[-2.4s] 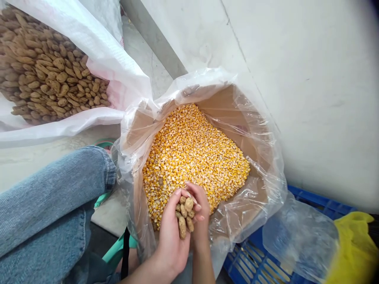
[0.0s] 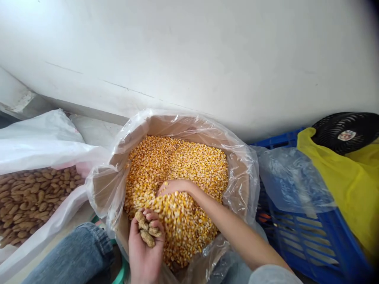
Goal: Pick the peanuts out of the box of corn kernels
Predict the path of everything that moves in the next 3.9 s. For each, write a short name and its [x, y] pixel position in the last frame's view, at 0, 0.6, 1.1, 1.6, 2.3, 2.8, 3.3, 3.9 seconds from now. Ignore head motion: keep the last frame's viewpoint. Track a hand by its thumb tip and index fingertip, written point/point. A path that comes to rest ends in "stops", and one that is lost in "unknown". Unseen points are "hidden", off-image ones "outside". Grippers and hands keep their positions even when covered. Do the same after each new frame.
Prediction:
right hand: [173, 164]/[170, 176] [181, 141]/[179, 140] unknown

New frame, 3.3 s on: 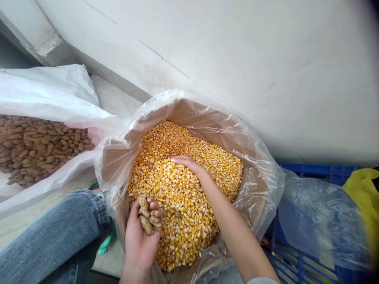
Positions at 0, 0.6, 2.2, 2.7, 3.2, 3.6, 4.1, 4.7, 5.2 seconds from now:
right hand: [172, 161]/[167, 161] [167, 199]/[160, 189] [202, 223]/[198, 210] [191, 195]/[188, 186] [227, 156]/[224, 151] [204, 146]/[199, 142] [217, 149]/[213, 146] [184, 142]/[176, 145] [196, 151]/[191, 147]

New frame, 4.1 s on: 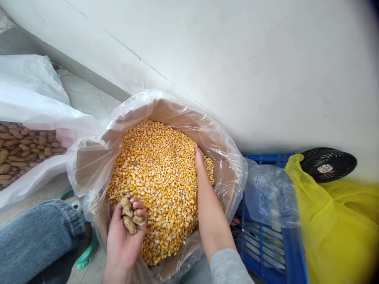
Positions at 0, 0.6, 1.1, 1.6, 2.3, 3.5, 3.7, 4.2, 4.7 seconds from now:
right hand: [196, 146]/[193, 144] [165, 141]/[159, 144] [177, 149]/[173, 146] [165, 158]/[165, 145] [132, 167]/[132, 165] [121, 157]/[119, 153] [119, 156]/[119, 155] [129, 157]/[133, 150] [149, 158]/[150, 157]

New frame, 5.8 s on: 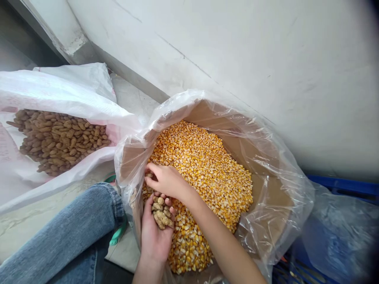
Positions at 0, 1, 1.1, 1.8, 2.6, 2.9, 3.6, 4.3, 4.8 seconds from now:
large handful of peanuts: [162, 213] [158, 204] [158, 204] [162, 211] [162, 212] [163, 213] [162, 208] [177, 219] hidden
left hand: [156, 199]/[157, 194] [152, 197]/[158, 196] [152, 197]/[157, 196] [156, 199]/[156, 196] [157, 200]/[158, 195] [157, 201]/[158, 196] [160, 200]/[163, 198] [174, 199]/[179, 201] unknown
right hand: [148, 178]/[146, 173] [155, 224]/[155, 219] [154, 225]/[154, 219] [229, 196]/[219, 183] [229, 181]/[226, 177] [229, 186]/[225, 178] [159, 236]/[156, 230] outside/[181, 279] outside

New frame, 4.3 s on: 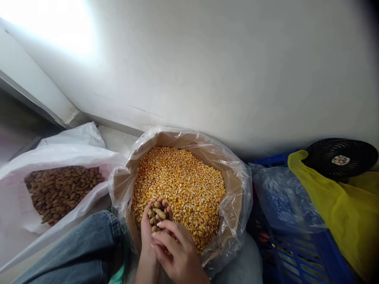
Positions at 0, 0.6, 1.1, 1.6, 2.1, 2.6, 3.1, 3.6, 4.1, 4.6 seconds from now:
large handful of peanuts: [158, 215] [98, 260] [4, 213] hidden hidden hidden hidden hidden hidden hidden
left hand: [155, 204]/[156, 202] [111, 228]/[108, 214] outside unknown
right hand: [158, 245]/[155, 238] [234, 262]/[226, 251] [232, 268]/[224, 254] [179, 261]/[171, 252] [174, 246]/[172, 239] [201, 239]/[194, 230] [184, 218]/[181, 207] [169, 221]/[166, 215] [197, 219]/[193, 206] [199, 228]/[194, 219]

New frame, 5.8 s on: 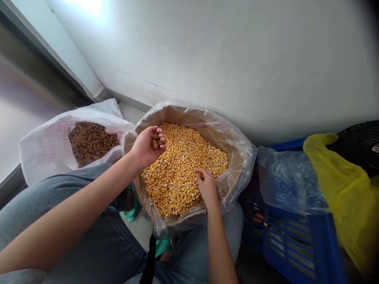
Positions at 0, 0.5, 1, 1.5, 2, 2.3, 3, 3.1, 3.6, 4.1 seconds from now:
small handful of peanuts: [156, 141] [159, 146] [158, 151] [160, 153] [165, 158] [166, 160] [170, 167] [169, 166] [176, 176] [174, 174]
left hand: [159, 129]/[158, 131] [162, 135]/[161, 136] [162, 140]/[162, 141] [162, 144]/[162, 144] [166, 149]/[168, 148] [168, 151]/[169, 151] [171, 156]/[174, 157] [171, 158]/[174, 158] [178, 164]/[181, 167] [178, 164]/[180, 165]
right hand: [199, 174]/[195, 171] [168, 168]/[167, 164] [166, 167]/[166, 166] [172, 168]/[174, 167] [183, 171]/[183, 171] [189, 171]/[188, 169] [202, 174]/[199, 172] [201, 173]/[200, 172] [187, 211]/[184, 189] [232, 233]/[216, 192]

